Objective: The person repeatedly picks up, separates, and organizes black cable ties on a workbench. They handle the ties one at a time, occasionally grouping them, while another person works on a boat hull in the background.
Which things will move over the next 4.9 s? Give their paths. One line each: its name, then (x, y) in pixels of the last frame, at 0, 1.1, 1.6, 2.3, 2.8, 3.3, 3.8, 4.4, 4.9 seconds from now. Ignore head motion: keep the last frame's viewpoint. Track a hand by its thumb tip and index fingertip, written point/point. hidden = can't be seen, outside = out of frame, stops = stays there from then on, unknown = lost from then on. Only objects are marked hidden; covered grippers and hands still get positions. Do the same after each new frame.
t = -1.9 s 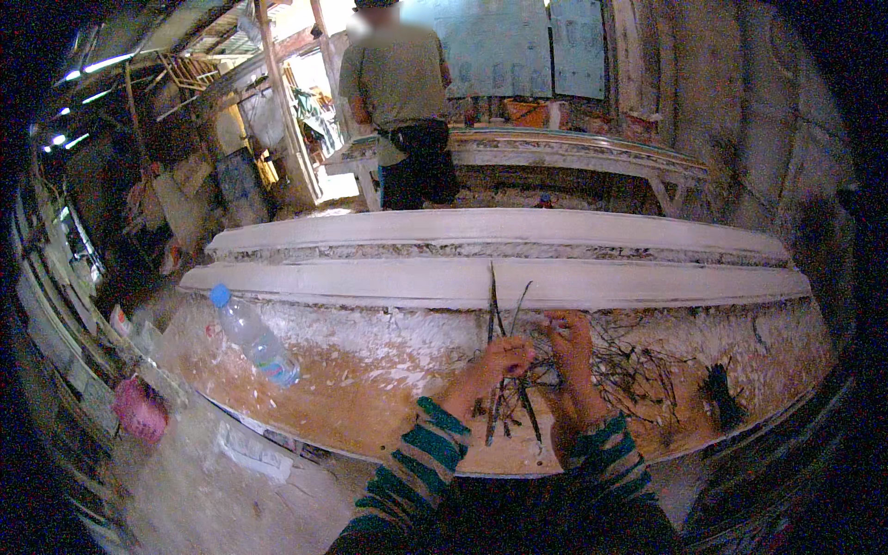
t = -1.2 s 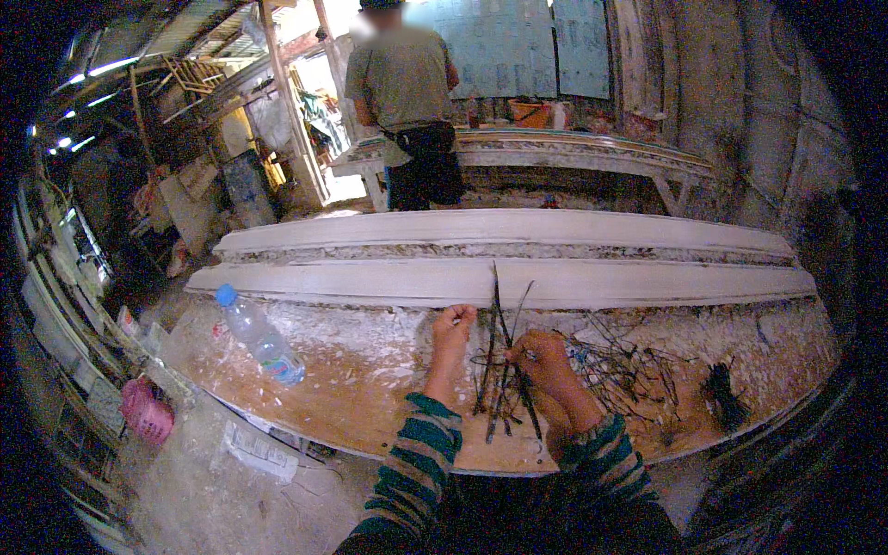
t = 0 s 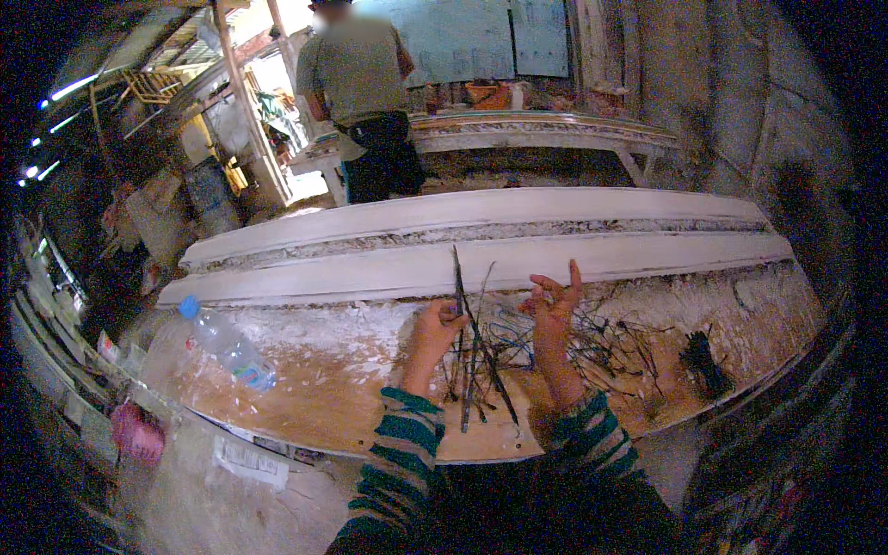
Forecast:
black rubber tie strip: (462, 314) (482, 296) (471, 298) (475, 293) (471, 263) (463, 273) (459, 290) (457, 295) (451, 308)
left hand: (464, 321)/(453, 306) (448, 303)/(454, 290) (429, 297)/(428, 288) (425, 300)/(421, 294) (431, 303)/(427, 296) (473, 310)/(475, 302) (469, 304)/(471, 302) (465, 306)/(470, 299) (427, 298)/(431, 288)
right hand: (534, 287)/(571, 264) (508, 302)/(509, 297) (522, 297)/(515, 297) (544, 291)/(538, 280) (536, 294)/(532, 282) (498, 316)/(496, 309) (497, 322)/(496, 322) (496, 327)/(496, 326) (495, 329)/(494, 325)

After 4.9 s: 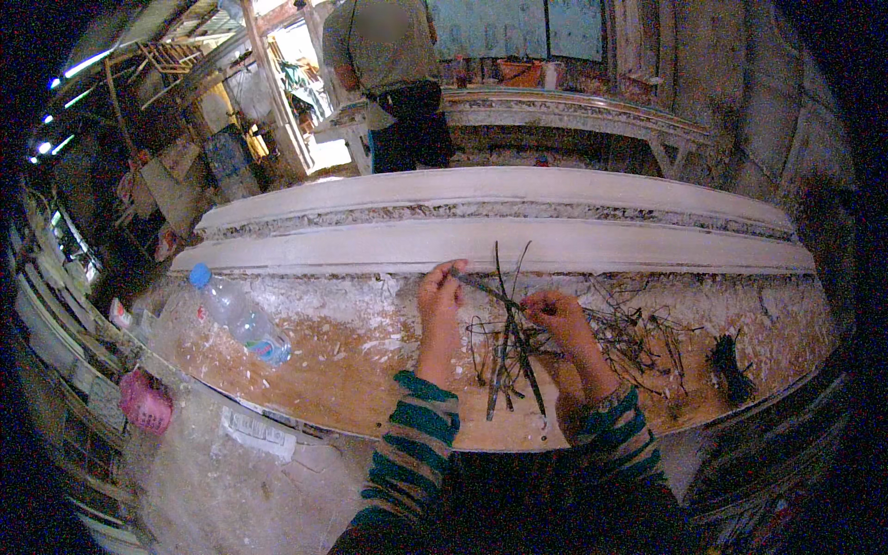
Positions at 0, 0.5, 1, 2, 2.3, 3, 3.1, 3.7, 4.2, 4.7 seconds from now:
black rubber tie strip: (483, 287) (497, 256) (485, 266) (474, 259) (477, 255) (475, 269) (477, 274) (475, 263) (507, 261) (523, 259)
left hand: (459, 274)/(463, 264) (506, 285)/(506, 279) (520, 295)/(518, 300) (506, 289)/(507, 290) (508, 290)/(509, 291) (518, 296)/(518, 296) (523, 299)/(521, 299) (516, 293)/(515, 295) stops

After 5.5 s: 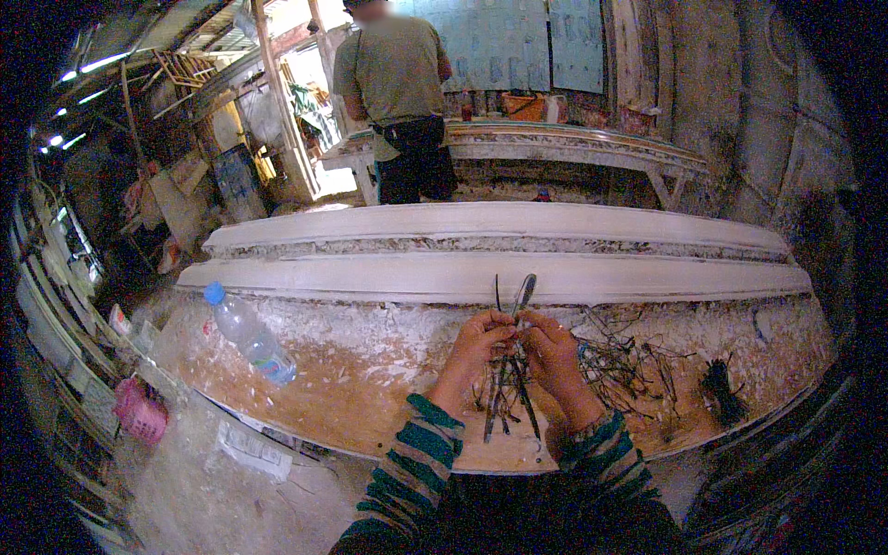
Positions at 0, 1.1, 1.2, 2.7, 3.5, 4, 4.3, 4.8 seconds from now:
black rubber tie strip: (524, 296) (545, 314) (545, 314) (523, 334) (523, 325) (524, 329) (524, 327) (520, 309)
left hand: (511, 330)/(509, 323) (512, 331)/(507, 307) (513, 331)/(507, 307) (524, 333)/(506, 306) (520, 327)/(505, 304) (519, 330)/(505, 306) (519, 328)/(507, 311) (519, 330)/(518, 324)

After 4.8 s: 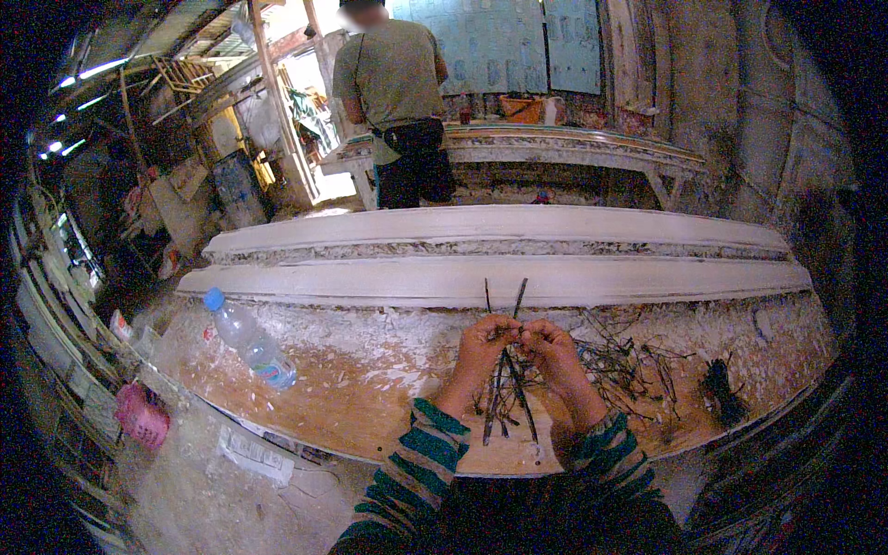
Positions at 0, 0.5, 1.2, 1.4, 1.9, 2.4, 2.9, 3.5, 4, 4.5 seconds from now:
black rubber tie strip: (518, 312) (524, 308) (523, 312) (517, 323) (506, 335) (527, 328) (520, 312) (530, 330) (518, 322) (489, 332)
left hand: (517, 333)/(516, 327) (517, 336)/(520, 331) (515, 331)/(511, 330) (510, 328)/(505, 325) (498, 322)/(495, 319) (523, 344)/(519, 316) (494, 322)/(491, 316) (521, 346)/(514, 351) (497, 323)/(487, 325) (473, 318)/(472, 318)
right hand: (526, 333)/(526, 333) (524, 336)/(528, 328) (521, 335)/(521, 328) (518, 336)/(516, 328) (511, 348)/(515, 336) (538, 324)/(541, 323) (555, 319)/(550, 310) (542, 328)/(547, 310) (542, 323)/(547, 320) (511, 362)/(507, 355)

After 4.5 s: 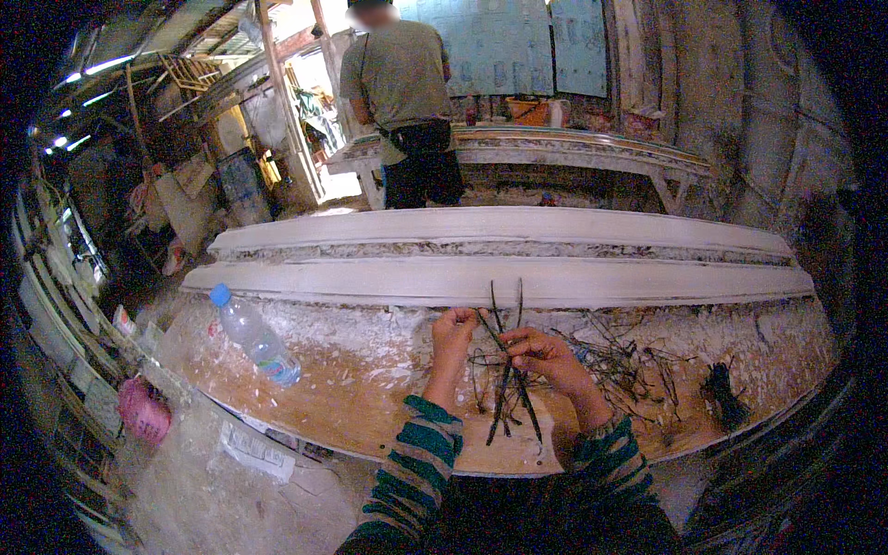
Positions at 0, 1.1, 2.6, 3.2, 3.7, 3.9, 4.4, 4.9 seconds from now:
black rubber tie strip: (493, 332) (530, 323) (542, 334) (492, 333) (512, 329) (522, 332) (547, 339) (529, 322)
left hand: (477, 318)/(476, 318) (511, 331)/(503, 331) (528, 354)/(525, 352) (480, 315)/(477, 313) (504, 326)/(500, 325) (517, 340)/(511, 338) (537, 366)/(533, 364) (510, 332)/(503, 334)
right hand: (514, 362)/(510, 355) (553, 318)/(555, 316) (558, 317)/(556, 312) (509, 360)/(505, 356) (521, 349)/(527, 347) (533, 333)/(540, 335) (560, 312)/(558, 306) (554, 319)/(552, 318)

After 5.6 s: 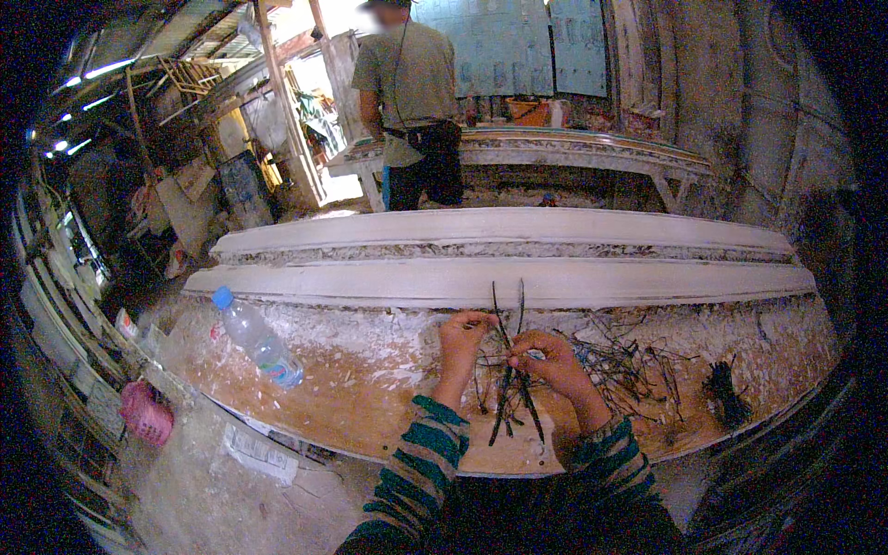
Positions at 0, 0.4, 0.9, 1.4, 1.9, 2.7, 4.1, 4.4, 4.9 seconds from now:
black rubber tie strip: (504, 337) (531, 334) (550, 340) (528, 324) (492, 339) (540, 339) (516, 319) (505, 328) (485, 333)
left hand: (492, 322)/(493, 320) (527, 350)/(521, 347) (545, 379)/(542, 374) (511, 330)/(502, 332) (483, 314)/(477, 317) (534, 361)/(533, 355) (487, 315)/(488, 317) (477, 311)/(478, 315) (466, 307)/(464, 320)
right hand: (514, 362)/(513, 357) (539, 334)/(547, 332) (557, 318)/(560, 308) (553, 321)/(554, 320) (505, 369)/(503, 362) (548, 329)/(556, 329) (540, 329)/(543, 332) (527, 340)/(533, 344) (506, 359)/(510, 364)

